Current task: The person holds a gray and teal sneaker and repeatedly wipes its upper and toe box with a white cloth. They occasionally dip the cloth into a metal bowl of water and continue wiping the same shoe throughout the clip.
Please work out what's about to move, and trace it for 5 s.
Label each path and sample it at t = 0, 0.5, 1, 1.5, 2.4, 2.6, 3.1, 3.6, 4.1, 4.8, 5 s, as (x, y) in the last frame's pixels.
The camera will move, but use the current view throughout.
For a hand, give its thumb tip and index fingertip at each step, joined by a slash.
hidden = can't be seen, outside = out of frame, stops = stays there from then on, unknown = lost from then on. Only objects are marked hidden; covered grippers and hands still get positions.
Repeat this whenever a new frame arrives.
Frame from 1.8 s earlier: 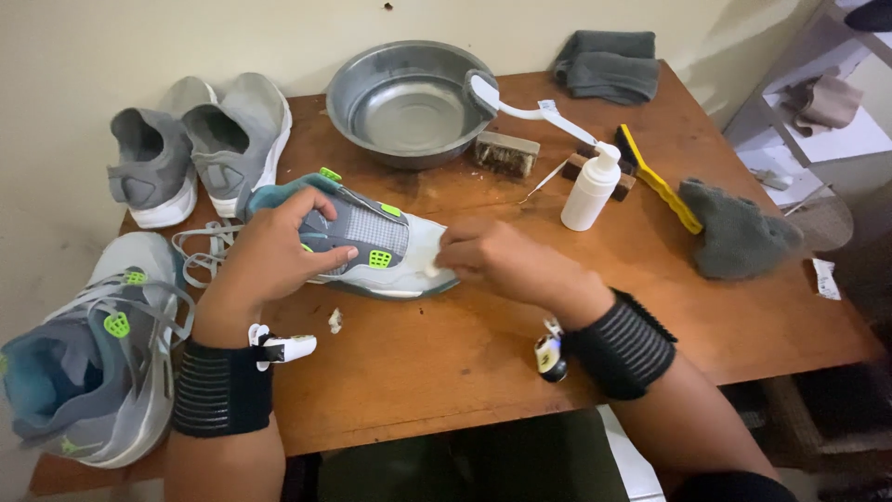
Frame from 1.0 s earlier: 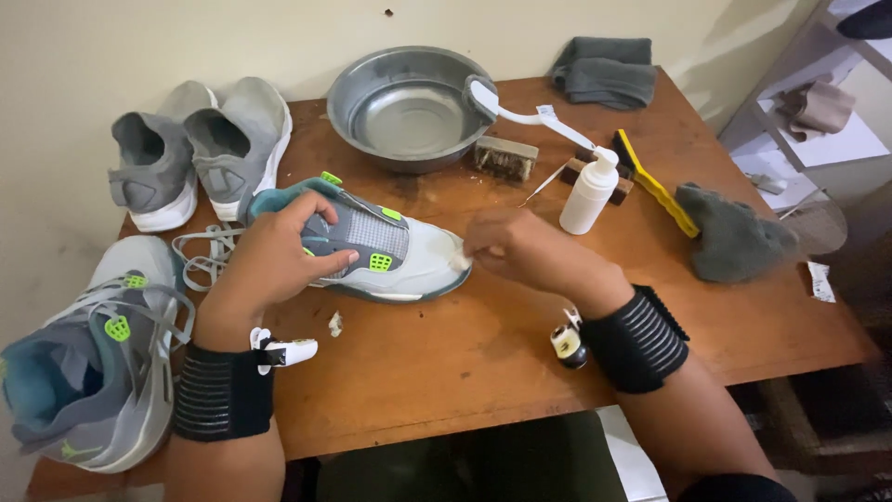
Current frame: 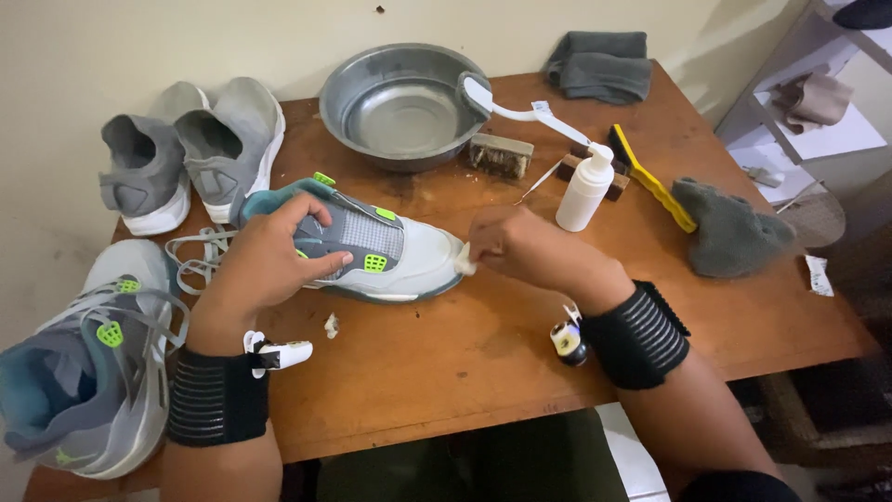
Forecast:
small white cloth wad: (464, 261) (463, 257) (438, 282) (406, 288) (411, 301) (425, 291) (415, 300) (412, 297) (402, 291) (420, 285) (462, 260)
left hand: (342, 263)/(324, 231) (344, 263)/(327, 232) (343, 263)/(327, 229) (343, 262)/(325, 230) (343, 262)/(326, 229) (342, 262)/(326, 229) (344, 263)/(327, 229) (345, 262)/(326, 230) (342, 261)/(327, 231) (342, 262)/(326, 222) (346, 262)/(331, 201)
right hand: (473, 257)/(469, 258) (481, 256)/(480, 259) (462, 282)/(454, 285) (424, 294)/(424, 297) (429, 292)/(425, 302) (448, 281)/(442, 291) (431, 299)/(439, 307) (431, 289)/(434, 301) (412, 294)/(418, 298) (437, 282)/(432, 287) (477, 256)/(472, 253)

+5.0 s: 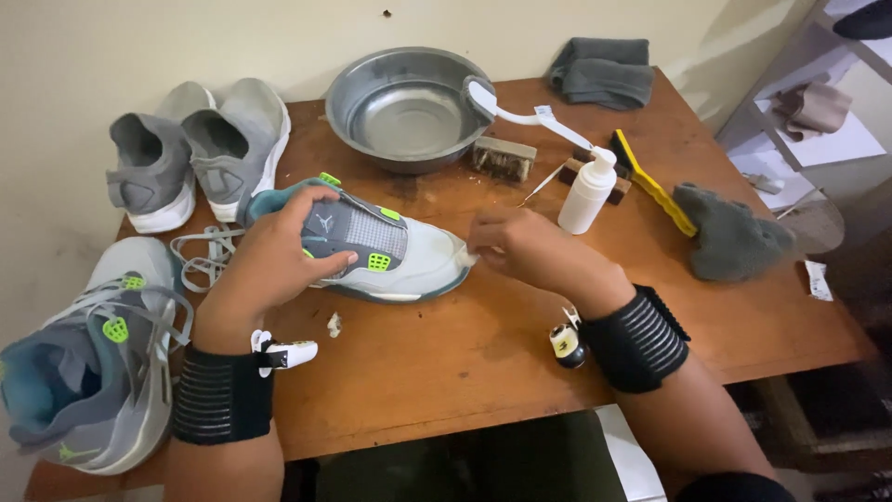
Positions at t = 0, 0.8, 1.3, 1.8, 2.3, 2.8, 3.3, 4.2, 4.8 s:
small white cloth wad: (466, 258) (443, 294) (457, 308) (454, 315) (464, 305) (471, 296) (457, 296) (462, 300) (465, 270)
left hand: (351, 258)/(337, 198) (347, 260)/(336, 216) (341, 274)/(329, 232) stops
right hand: (480, 254)/(475, 252) (449, 296)/(438, 298) (456, 303)/(449, 307) (459, 310)/(451, 318) (467, 297)/(453, 304) (470, 284)/(460, 301) (462, 283)/(462, 289) (470, 289)/(454, 297) (471, 260)/(464, 264)

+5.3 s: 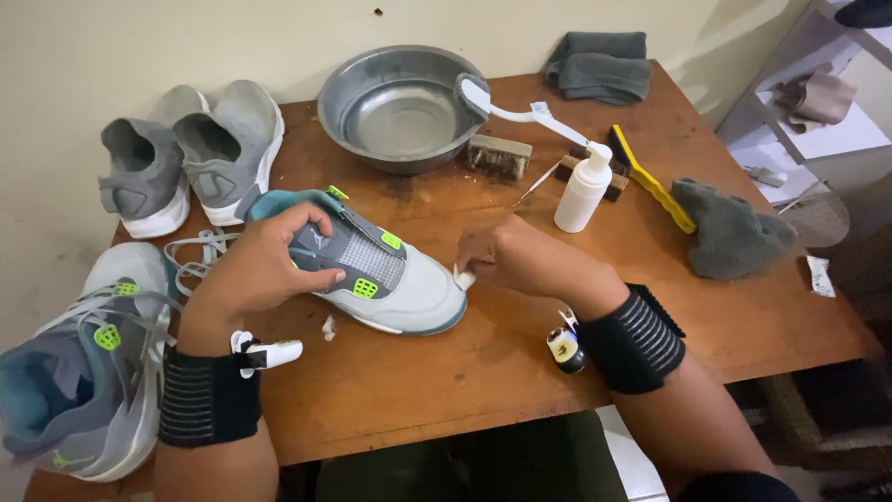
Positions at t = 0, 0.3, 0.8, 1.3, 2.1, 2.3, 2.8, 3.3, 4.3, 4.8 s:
small white cloth wad: (464, 279) (456, 317) (457, 316) (443, 302) (450, 316) (428, 328) (423, 303) (414, 311) (442, 313) (429, 327)
right hand: (465, 272)/(458, 275) (460, 308)/(450, 318) (465, 307)/(454, 314) (452, 290)/(450, 295) (456, 307)/(449, 313) (439, 327)/(435, 329) (436, 303)/(424, 297) (428, 308)/(422, 308) (453, 306)/(451, 310) (437, 329)/(435, 329)

